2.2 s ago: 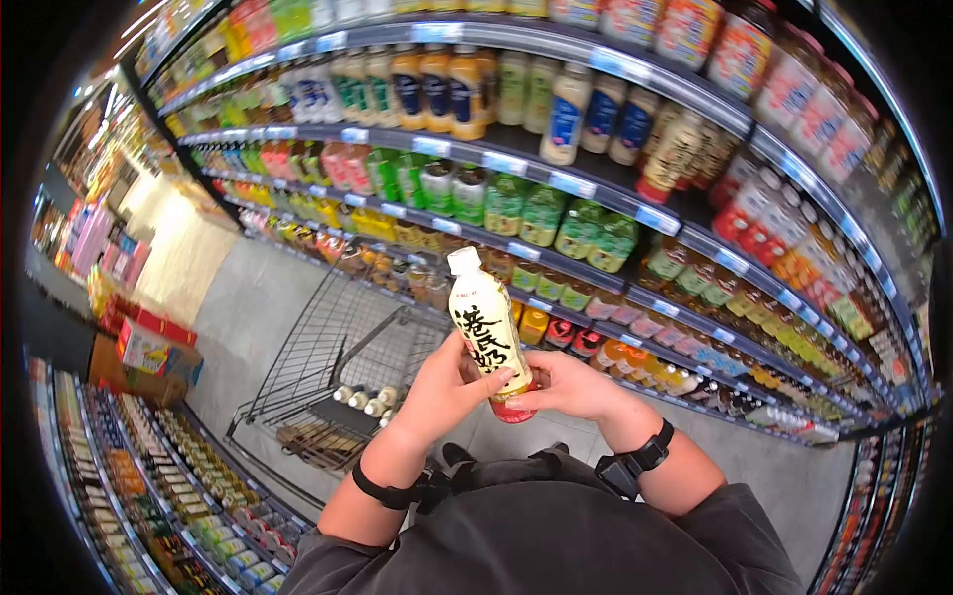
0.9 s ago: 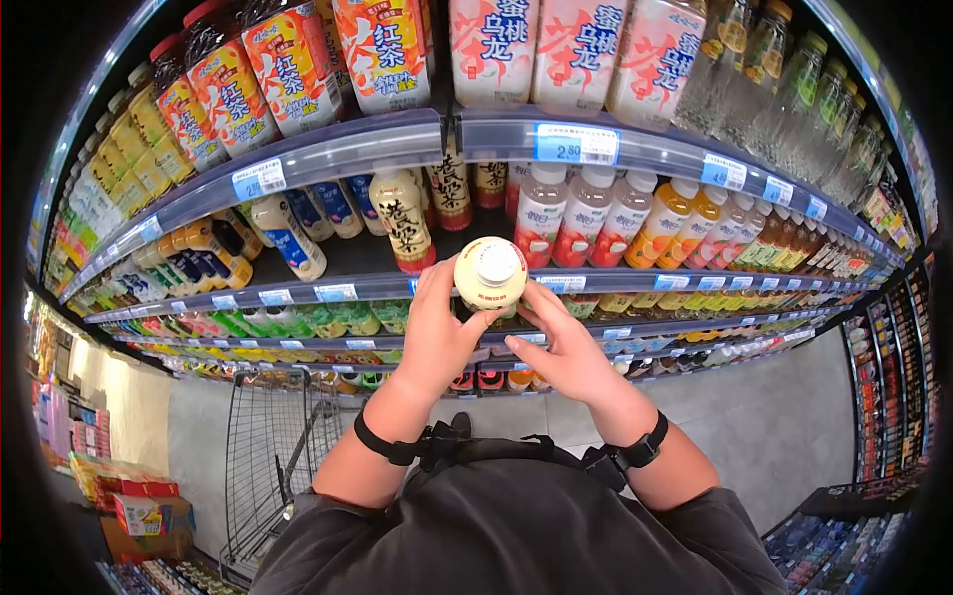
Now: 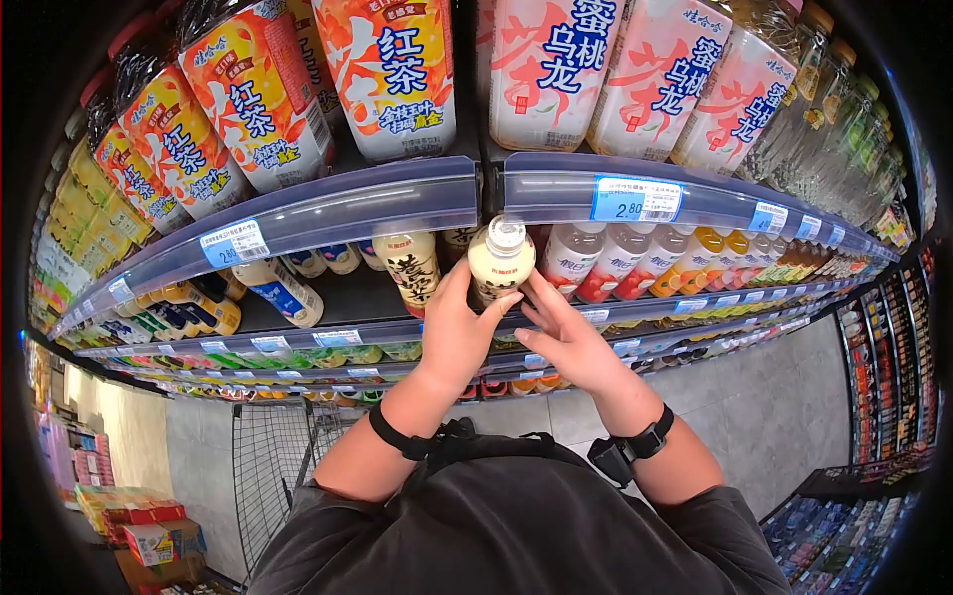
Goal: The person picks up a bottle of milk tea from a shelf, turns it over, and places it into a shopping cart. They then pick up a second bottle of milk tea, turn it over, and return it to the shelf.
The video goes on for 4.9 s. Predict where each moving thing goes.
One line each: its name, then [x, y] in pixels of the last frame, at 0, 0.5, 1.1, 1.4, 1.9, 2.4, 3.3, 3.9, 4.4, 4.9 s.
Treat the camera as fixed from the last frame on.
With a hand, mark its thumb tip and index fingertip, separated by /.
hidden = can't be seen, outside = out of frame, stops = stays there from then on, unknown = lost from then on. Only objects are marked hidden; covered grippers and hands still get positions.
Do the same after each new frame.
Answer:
cream milk tea bottle with red base: [500, 265] [499, 259] [484, 264] [484, 265] [473, 263] [470, 263] [470, 270] [467, 258] stops
left hand: [512, 296]/[488, 256] [500, 298]/[473, 247] [481, 337]/[458, 278] [475, 340]/[457, 287] [465, 337]/[451, 288] [407, 300]/[375, 265] [431, 311]/[406, 267] [395, 331]/[370, 285] [393, 452]/[387, 441] [326, 559]/[319, 546]
right hand: [519, 338]/[525, 262] [509, 335]/[523, 256] [502, 338]/[508, 261] [499, 336]/[507, 260] [491, 333]/[499, 258] [480, 312]/[495, 248] [464, 306]/[481, 259] [544, 379]/[544, 333] [669, 436]/[664, 437] [629, 458]/[621, 469]

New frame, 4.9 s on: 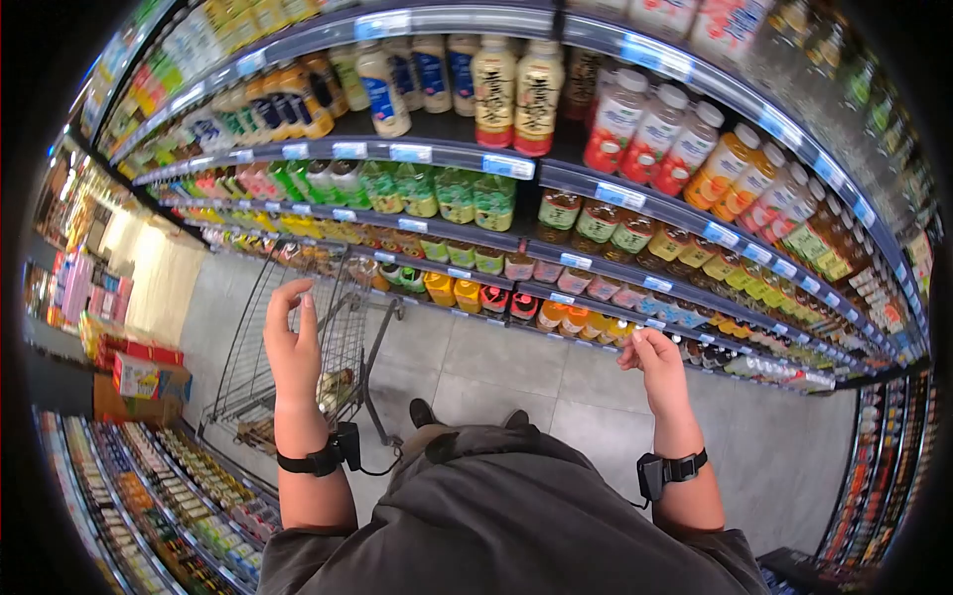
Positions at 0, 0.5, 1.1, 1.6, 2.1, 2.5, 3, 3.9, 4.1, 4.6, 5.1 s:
cream milk tea bottle with red base: [344, 382] [344, 382] [344, 382] [344, 382] [344, 382] [344, 382] [341, 379] [324, 376] [301, 381] [237, 413] [205, 397]
left hand: [307, 300]/[308, 285] [192, 401]/[193, 392] [182, 453]/[182, 448] [195, 461]/[193, 455] [214, 419]/[213, 415] [287, 388]/[289, 385] [325, 378]/[320, 377] [291, 378]/[290, 371] [259, 390]/[260, 377] [195, 427]/[192, 411] [174, 417]/[160, 395]
right hand: [634, 332]/[623, 345] [435, 316]/[437, 330] [256, 360]/[265, 367] [237, 354]/[245, 359] [237, 334]/[245, 338] [296, 356]/[304, 359] [319, 373]/[323, 379] [315, 351]/[321, 361] [294, 346]/[296, 360] [226, 382]/[238, 399] [200, 423]/[208, 414]

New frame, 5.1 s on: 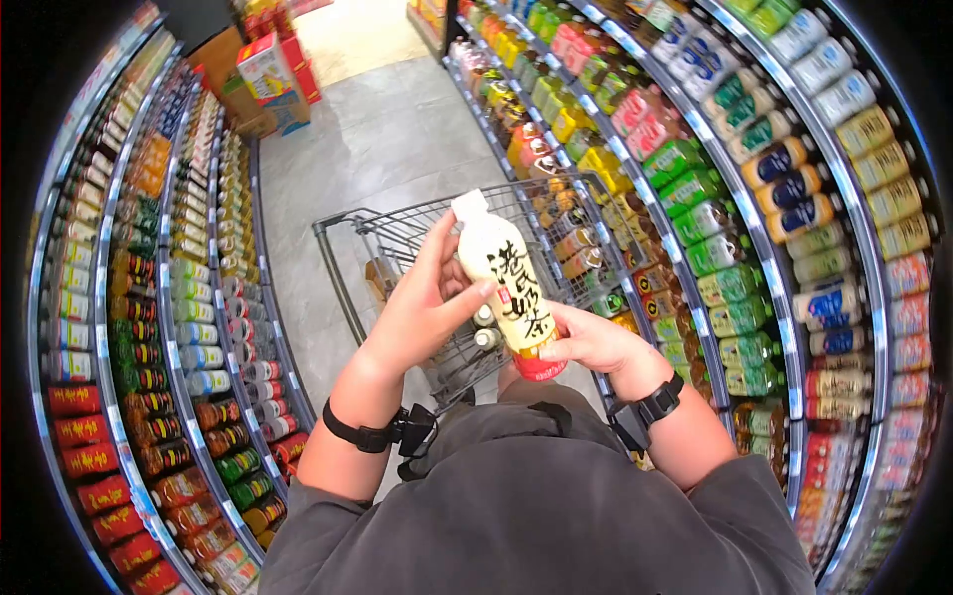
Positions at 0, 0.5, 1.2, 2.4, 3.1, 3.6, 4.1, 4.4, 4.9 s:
cream milk tea bottle with red base: [509, 286] [647, 337] [771, 491] [825, 469] [840, 449] [849, 455] [828, 461] stops
left hand: [492, 290]/[466, 210] [648, 390]/[659, 337] [767, 518]/[785, 488] [807, 473]/[830, 454] [823, 447]/[849, 435] [837, 395]/[854, 372] [820, 393]/[833, 363] stops
right hand: [539, 355]/[503, 317] [644, 407]/[635, 363] [752, 524]/[761, 496] [834, 486]/[847, 478] [847, 464]/[861, 458] [849, 466]/[862, 460] [831, 470]/[844, 460] stops

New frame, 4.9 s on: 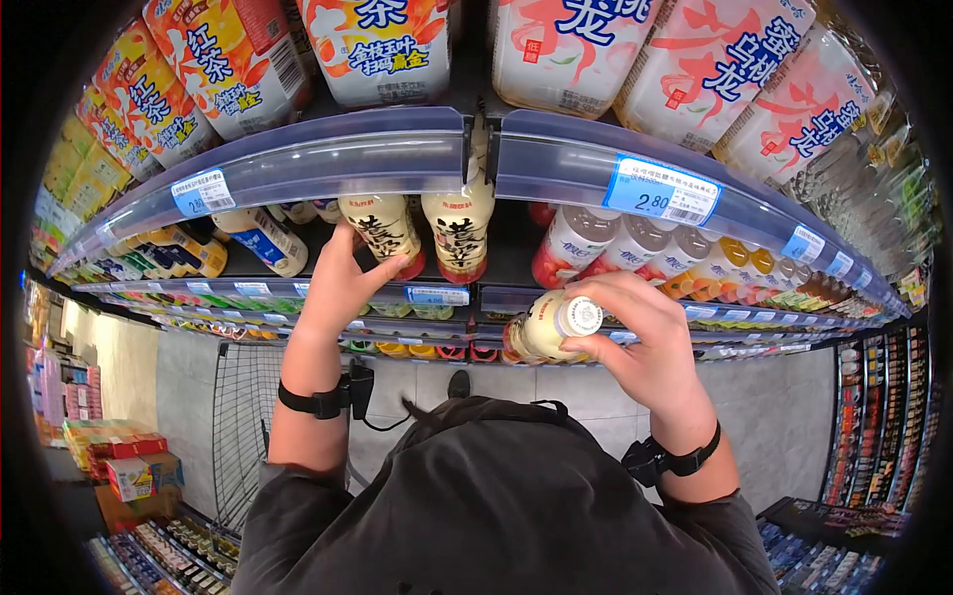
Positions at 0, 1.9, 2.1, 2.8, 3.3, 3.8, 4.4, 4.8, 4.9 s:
cream milk tea bottle with red base: [546, 329] [593, 372] [597, 371] [585, 348] [552, 286] [541, 257] [527, 241] stops
left hand: [405, 258]/[376, 216] [493, 257]/[379, 242] [491, 257]/[374, 240] [488, 328]/[408, 291] [524, 314]/[497, 273] [521, 296]/[495, 243] [520, 286]/[496, 220] [519, 272]/[498, 208] [519, 268]/[501, 204]
right hand: [563, 345]/[575, 294] [614, 391]/[629, 350] [617, 392]/[631, 351] [608, 365]/[630, 322] [553, 322]/[583, 270] [538, 282]/[565, 227] [525, 256]/[550, 209] [530, 239]/[541, 201] [533, 234]/[539, 200]

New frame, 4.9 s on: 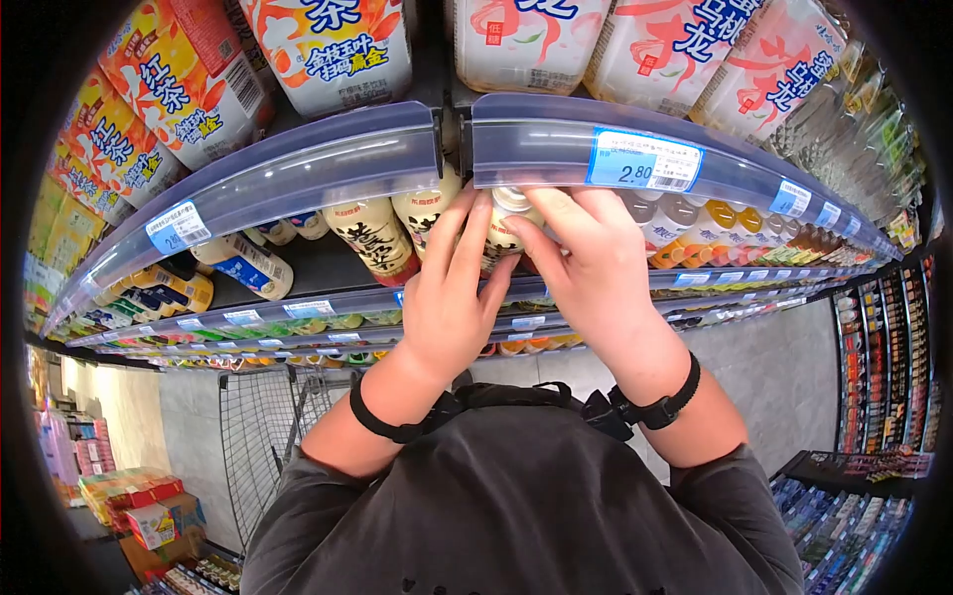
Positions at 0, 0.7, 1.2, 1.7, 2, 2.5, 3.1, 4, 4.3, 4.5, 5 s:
left hand: [507, 258]/[480, 196] [493, 248]/[481, 192] [490, 240]/[485, 189] [404, 282]/[417, 263] [294, 318]/[292, 299] [327, 476]/[327, 467] [310, 579]/[302, 574] outside outside outside outside/[248, 592]
right hand: [516, 222]/[518, 186] [522, 190]/[517, 179] [544, 194]/[526, 182] [530, 202]/[534, 184] [594, 274]/[591, 251] [664, 387]/[663, 388] [639, 433]/[635, 437] [306, 591]/[307, 589] [283, 582]/[286, 579] [270, 568]/[279, 568] [246, 502]/[259, 509]

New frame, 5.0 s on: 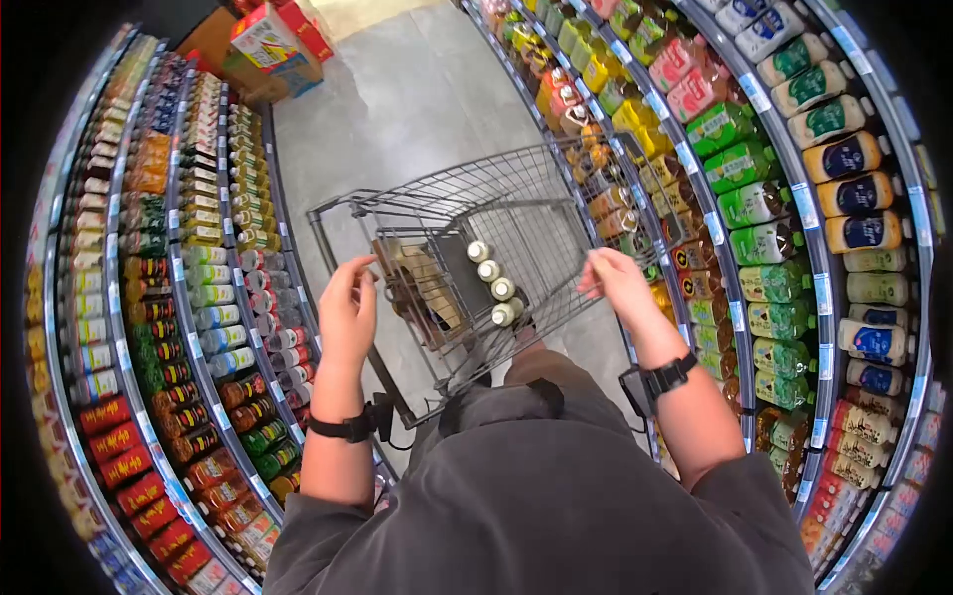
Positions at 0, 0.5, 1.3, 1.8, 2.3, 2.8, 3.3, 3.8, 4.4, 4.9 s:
pale green bottle with white cap: [506, 312] [506, 312] [510, 307] [508, 320] [467, 316] [455, 389] [643, 407] [756, 380] [840, 389] [869, 335]
left hand: [369, 278]/[372, 262] [495, 310]/[482, 302] [512, 322]/[497, 317] [511, 323]/[497, 306] [434, 337]/[440, 300] [383, 362]/[386, 318] [613, 480]/[627, 421] [751, 447]/[755, 403] [818, 405]/[834, 380] [852, 329]/[877, 312]
right hand: [592, 251]/[585, 272] [502, 317]/[500, 319] [509, 304]/[504, 306] [503, 303]/[499, 314] [498, 287]/[487, 299] [506, 434]/[481, 404] [616, 502]/[615, 447] [725, 456]/[735, 416] [867, 418]/[876, 400] [885, 367]/[903, 364]

